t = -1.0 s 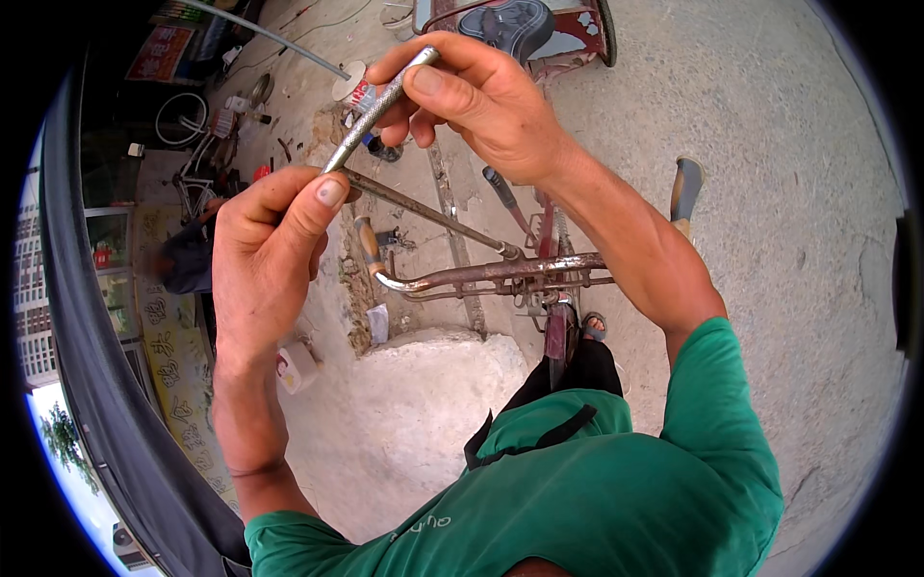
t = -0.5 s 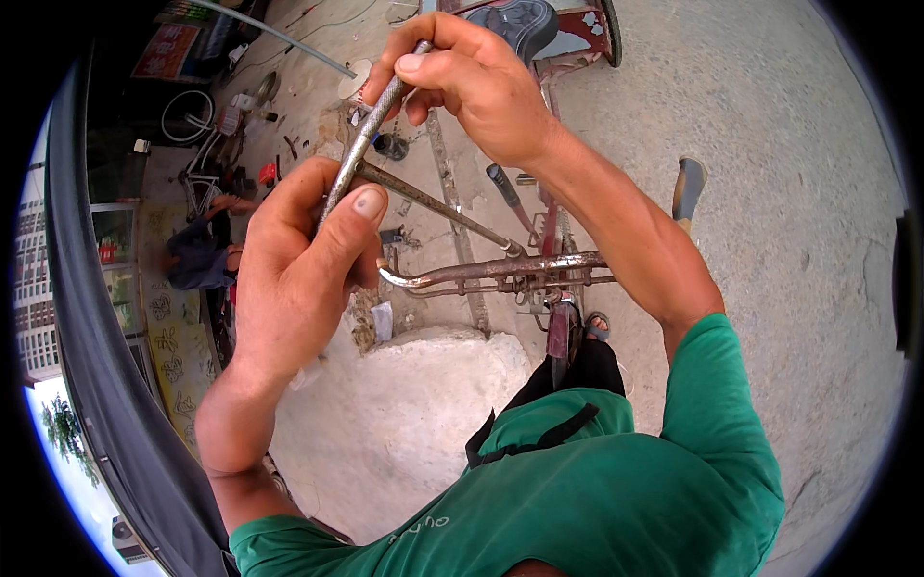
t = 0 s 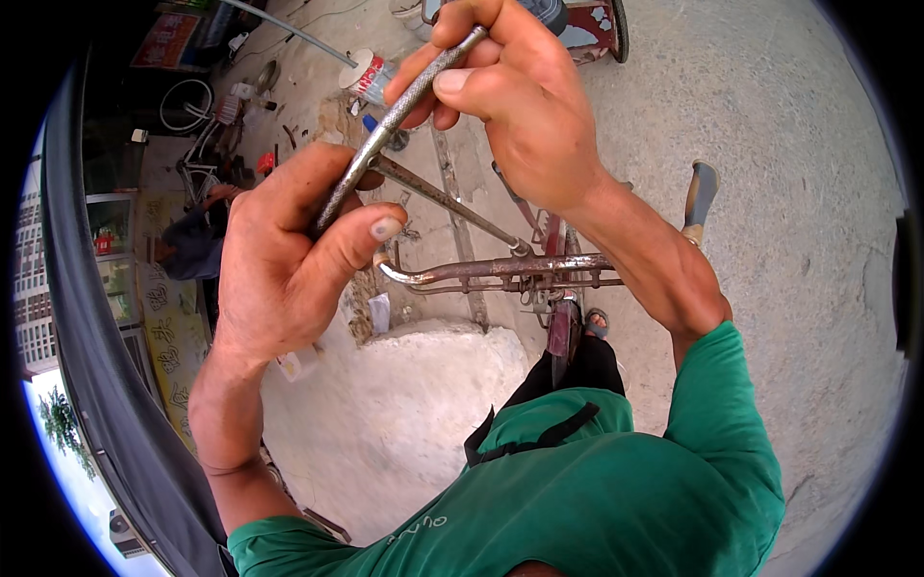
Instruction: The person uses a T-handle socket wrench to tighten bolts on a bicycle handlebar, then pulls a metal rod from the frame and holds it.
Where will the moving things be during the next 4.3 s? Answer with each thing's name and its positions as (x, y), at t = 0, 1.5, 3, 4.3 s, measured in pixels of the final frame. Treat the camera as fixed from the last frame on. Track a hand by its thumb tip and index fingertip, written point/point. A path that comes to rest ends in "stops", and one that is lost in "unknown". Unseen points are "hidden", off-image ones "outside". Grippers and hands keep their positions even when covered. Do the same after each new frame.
metal T-handle socket wrench: (404, 176) (403, 178) (346, 230) (350, 224)
left hand: (397, 216)/(369, 179) (398, 231)/(369, 166) (363, 230)/(383, 225) (374, 225)/(379, 208)
right hand: (432, 81)/(425, 41) (486, 158)/(476, 78) (687, 170)/(719, 141) (693, 173)/(719, 137)

